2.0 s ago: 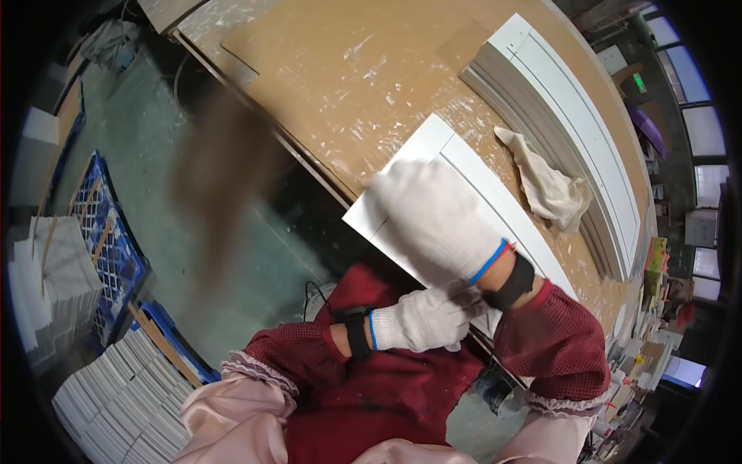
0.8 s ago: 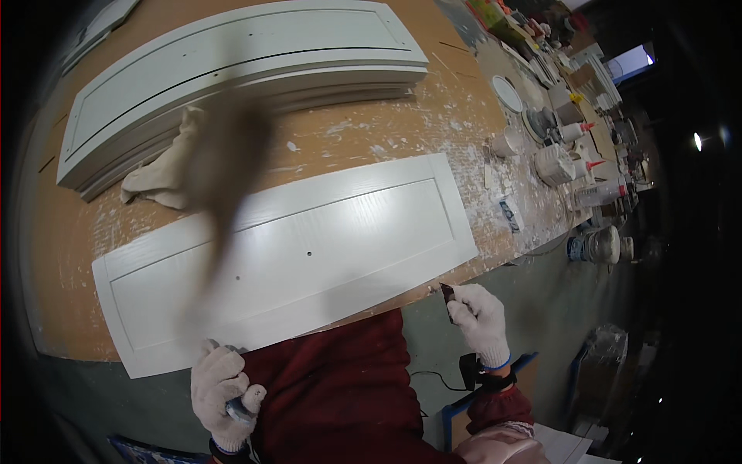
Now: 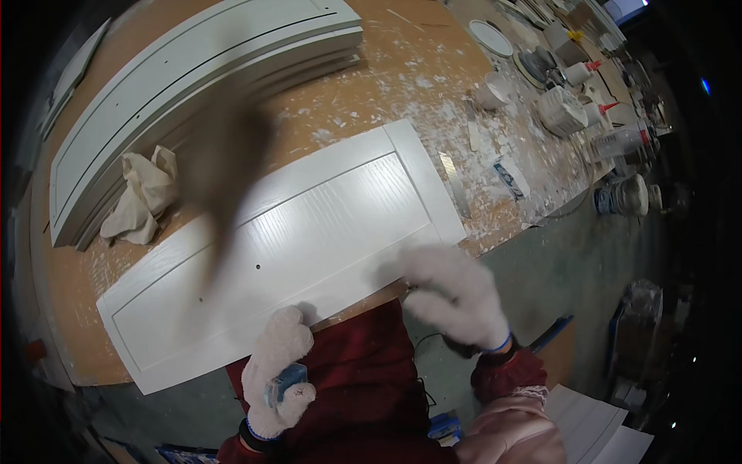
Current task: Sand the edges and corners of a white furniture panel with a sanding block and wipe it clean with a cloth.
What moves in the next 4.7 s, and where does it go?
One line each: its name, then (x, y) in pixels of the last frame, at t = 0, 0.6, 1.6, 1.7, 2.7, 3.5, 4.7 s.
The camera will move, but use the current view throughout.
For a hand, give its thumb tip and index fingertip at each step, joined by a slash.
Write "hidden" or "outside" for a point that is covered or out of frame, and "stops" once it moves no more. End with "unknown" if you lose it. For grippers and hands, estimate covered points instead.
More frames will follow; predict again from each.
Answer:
white furniture panel: (262, 262) (261, 270) (266, 267) (266, 267) (274, 281) (271, 262) (272, 267)
blue sanding block: (288, 382) (451, 300) (489, 236) (490, 236) (487, 232) (492, 244) (324, 376)
left hand: (318, 390)/(296, 336) (366, 368)/(329, 307) (312, 334)/(279, 293) (313, 334)/(279, 293) (307, 352)/(279, 312) (263, 340)/(238, 301) (362, 390)/(357, 351)
right hand: (407, 301)/(399, 260) (451, 307)/(453, 274) (492, 237)/(495, 217) (492, 238)/(494, 218) (493, 232)/(486, 212) (505, 248)/(505, 224) (343, 379)/(327, 341)

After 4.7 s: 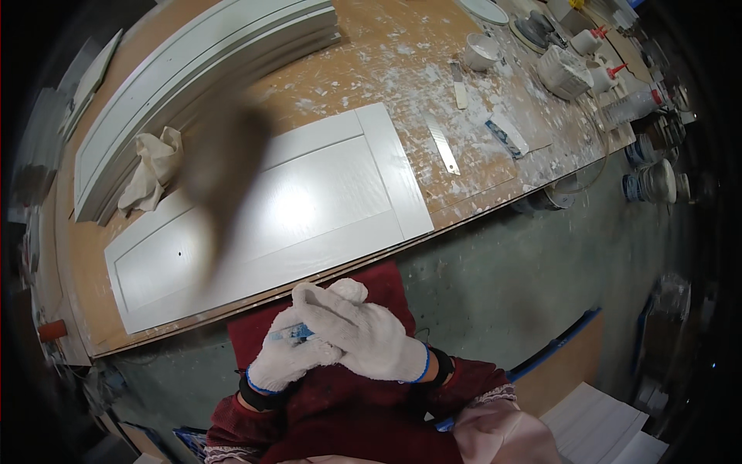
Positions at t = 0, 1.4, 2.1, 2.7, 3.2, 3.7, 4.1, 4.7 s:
white furniture panel: (249, 223) (218, 227) (222, 227) (216, 230) stops
blue sanding block: (294, 333) (379, 91) (403, 111) (364, 102) (368, 105) (361, 99) (353, 96) (339, 107)
left hand: (329, 351)/(334, 313) (312, 290)/(294, 251) (310, 286)/(294, 250) stops
right hand: (319, 342)/(294, 294) (385, 83)/(376, 68) (413, 99)/(411, 88) (369, 87)/(377, 87) (366, 93)/(370, 84) (360, 88)/(363, 75) (355, 86)/(358, 76) (338, 99)/(338, 80)

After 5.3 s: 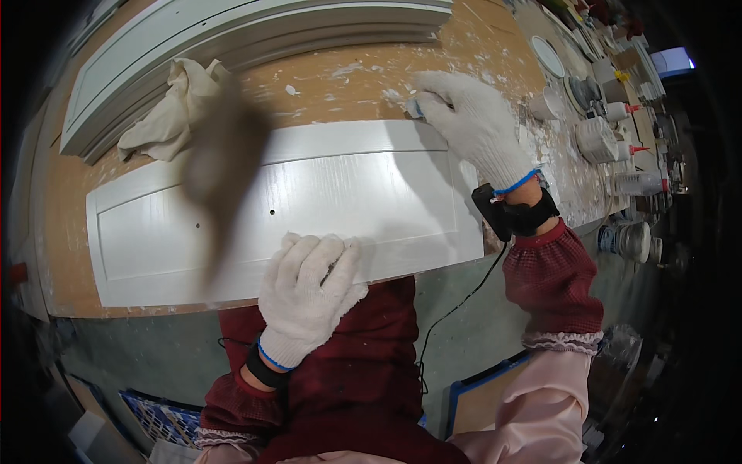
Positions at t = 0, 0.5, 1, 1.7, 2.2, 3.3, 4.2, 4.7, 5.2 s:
blue sanding block: (415, 108) (404, 110) (408, 108) (364, 111) (378, 107) (451, 123) (455, 118) (450, 81) (431, 112)
right hand: (422, 96)/(422, 86) (408, 96)/(416, 95) (409, 97)/(414, 96) (369, 99)/(376, 98) (383, 95)/(392, 95) (464, 111)/(464, 104) (470, 113)/(465, 111) (464, 78)/(460, 70) (442, 101)/(436, 88)

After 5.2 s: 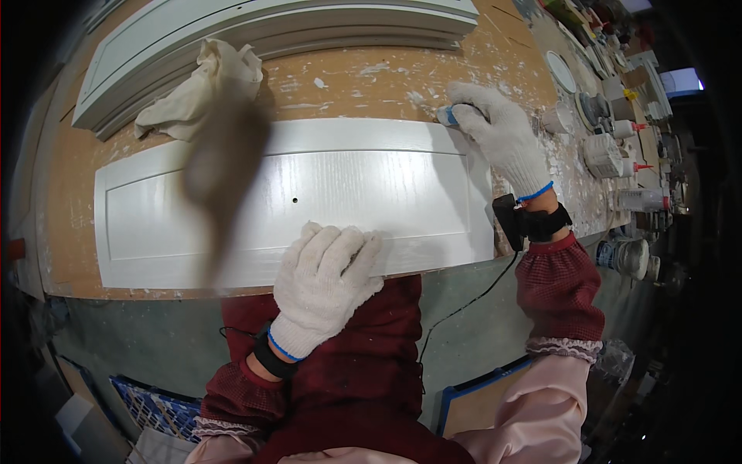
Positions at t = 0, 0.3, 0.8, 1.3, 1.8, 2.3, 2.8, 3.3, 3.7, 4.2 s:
blue sanding block: (449, 116) (453, 114) (429, 115) (425, 210) (281, 283) (280, 285) (288, 288) stops
thin metal scraper blade: hidden hidden hidden (515, 185) (515, 185) (509, 166) (490, 144) (465, 142) stops
right hand: (460, 107)/(454, 94) (463, 108)/(460, 94) (440, 109)/(435, 98) (417, 225)/(421, 167) (502, 188)/(519, 170) (506, 175)/(510, 178) (492, 154)/(495, 151) (477, 158)/(478, 150) stops

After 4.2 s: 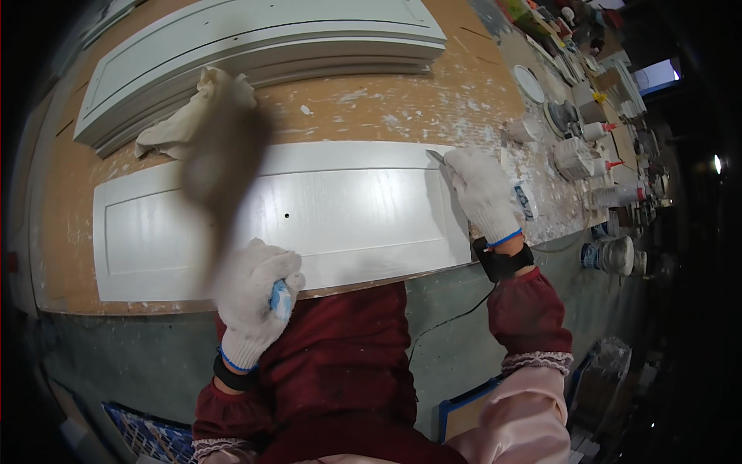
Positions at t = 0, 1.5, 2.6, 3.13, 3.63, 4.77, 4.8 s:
white furniture panel: (274, 218) (284, 219) (279, 224) (249, 219) (230, 252) (249, 278) (249, 277)
blue sanding block: (281, 298) (365, 335) (464, 236) (466, 237) (416, 288) (385, 290) (386, 289)
thin metal scraper blade: (436, 157) (489, 205) (489, 205) (489, 205) hidden hidden hidden
left hand: (294, 272)/(290, 260) (333, 367)/(328, 316) (273, 296)/(245, 249) (277, 298)/(249, 249) (297, 307)/(271, 263) (147, 337)/(164, 335) (149, 338)/(166, 335)
right hand: (450, 170)/(447, 164) (370, 348)/(362, 315) (469, 245)/(467, 216) (467, 243)/(464, 219) (422, 292)/(416, 269) (388, 292)/(376, 275) (389, 291)/(377, 274)

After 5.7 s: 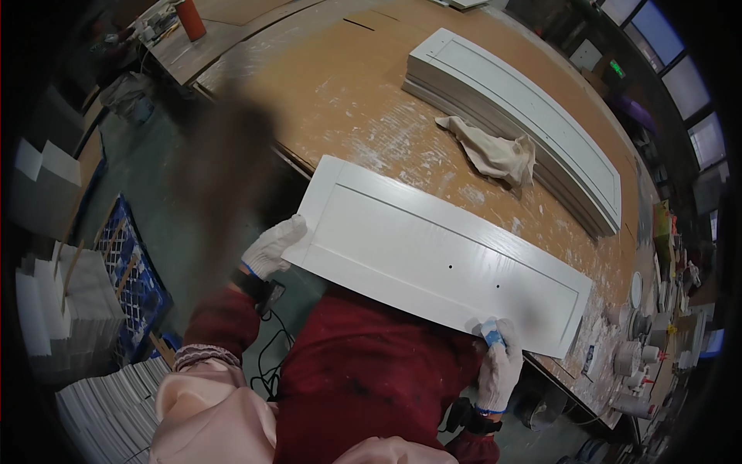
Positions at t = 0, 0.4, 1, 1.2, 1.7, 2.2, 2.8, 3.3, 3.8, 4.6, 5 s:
white furniture panel: (443, 261) (451, 272) (442, 297) (437, 305) (423, 321) (419, 321) (416, 320) (414, 321) stops
blue sanding block: (493, 336) (484, 336) (539, 261) (535, 244) (530, 242) (522, 243) (559, 254) (551, 252) (555, 255) (513, 235) (512, 234)
left hand: (291, 227)/(302, 225) (292, 249)/(289, 254) (303, 271)/(305, 264) (292, 276)/(300, 280) (271, 279)/(278, 282) (268, 278)/(273, 281) (270, 268)/(267, 276) (267, 268)/(266, 275) (266, 269)/(261, 277) (260, 275)/(264, 276) (258, 276)/(261, 275)
right hand: (494, 338)/(491, 324) (484, 345)/(484, 323) (535, 264)/(540, 246) (530, 246)/(535, 232) (527, 248)/(526, 227) (522, 248)/(520, 227) (555, 253)/(560, 243) (550, 254)/(552, 238) (549, 258)/(553, 242) (510, 238)/(508, 225) (508, 236)/(505, 222)

